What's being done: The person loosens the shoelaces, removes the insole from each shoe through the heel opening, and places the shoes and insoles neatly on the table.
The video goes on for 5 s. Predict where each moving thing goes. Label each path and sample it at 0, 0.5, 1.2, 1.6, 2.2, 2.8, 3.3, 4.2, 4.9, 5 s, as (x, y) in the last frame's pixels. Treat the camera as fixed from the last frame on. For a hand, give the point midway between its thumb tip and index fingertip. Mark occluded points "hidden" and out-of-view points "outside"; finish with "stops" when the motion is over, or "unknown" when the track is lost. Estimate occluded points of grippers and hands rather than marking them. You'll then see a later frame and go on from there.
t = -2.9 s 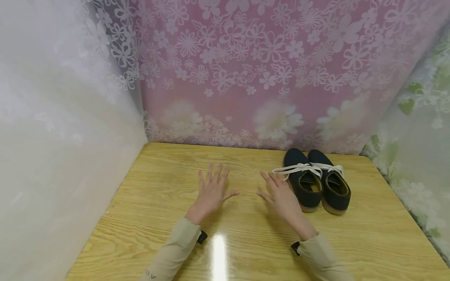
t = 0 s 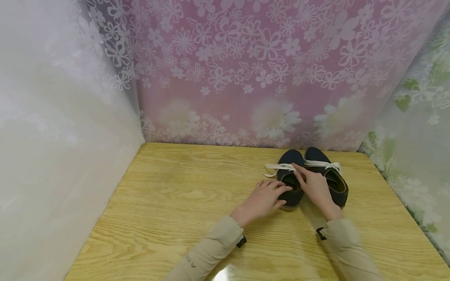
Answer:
navy canvas shoe: (290, 180) (286, 185) (285, 185) (286, 184) (283, 187) (277, 190) (276, 190) (269, 192) (261, 195) (262, 195)
white shoelace: (287, 167) (283, 172) (287, 174) (287, 173) (285, 176) (280, 183) (279, 183) (271, 187) (266, 191) (265, 191)
left hand: (293, 194) (282, 198) (283, 186) (285, 188) (280, 188) (269, 190) (271, 190) (261, 189) (255, 191) (255, 190)
right hand: (297, 168) (292, 175) (301, 170) (300, 172) (299, 176) (295, 183) (292, 176) (289, 183) (280, 188) (278, 188)

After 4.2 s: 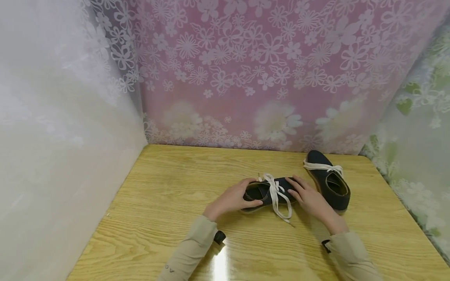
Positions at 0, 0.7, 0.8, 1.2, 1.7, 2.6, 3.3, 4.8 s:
navy canvas shoe: (271, 193) (264, 196) (264, 196) (263, 196) (261, 198) (255, 201) (249, 203) (250, 202)
white shoelace: (274, 188) (268, 192) (267, 192) (266, 193) (262, 194) (253, 199) (247, 200) (246, 198)
left hand: (263, 190) (257, 192) (257, 191) (257, 191) (252, 186) (241, 185) (236, 187) (248, 198)
right hand: (291, 184) (282, 189) (280, 189) (276, 191) (271, 193) (263, 197) (256, 198) (254, 197)

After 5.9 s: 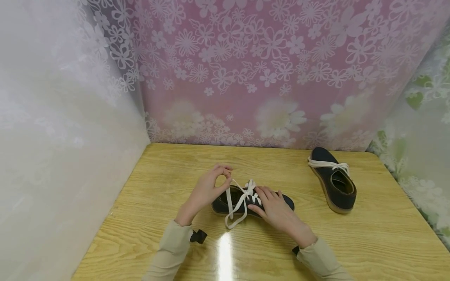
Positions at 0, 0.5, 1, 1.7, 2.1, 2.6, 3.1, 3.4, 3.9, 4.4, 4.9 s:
left hand: (237, 182) (244, 186) (248, 190) (229, 178) (245, 190) (240, 187) (233, 179) (246, 192) (243, 188) (231, 179) (247, 193)

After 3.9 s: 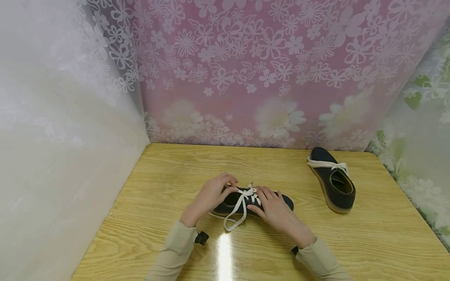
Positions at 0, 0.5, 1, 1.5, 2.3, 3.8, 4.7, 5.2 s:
left hand: (242, 188) (230, 179) (247, 193) (242, 188) (240, 192) (241, 184) (246, 192) (245, 174)

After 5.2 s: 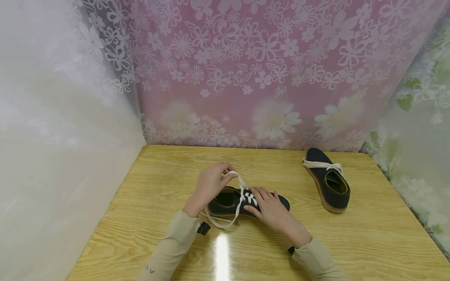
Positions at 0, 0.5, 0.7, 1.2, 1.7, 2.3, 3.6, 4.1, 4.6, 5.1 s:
left hand: (241, 175) (247, 185) (248, 192) (249, 194) (250, 194) (248, 188) (250, 191) (248, 192) (249, 195) (253, 193)

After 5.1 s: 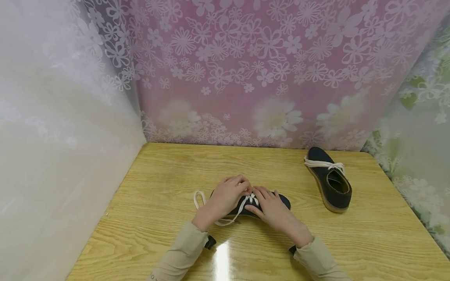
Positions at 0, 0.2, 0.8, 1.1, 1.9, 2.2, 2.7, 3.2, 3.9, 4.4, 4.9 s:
white shoelace: (247, 197) (246, 198) (246, 197) (244, 196) (241, 193) (240, 193) (239, 190) (239, 194) (236, 191) (237, 198) (243, 200)
left hand: (254, 192) (255, 191) (255, 195) (246, 189) (235, 187) (238, 187) (230, 171) (237, 183) (220, 161) (228, 168) (248, 196)

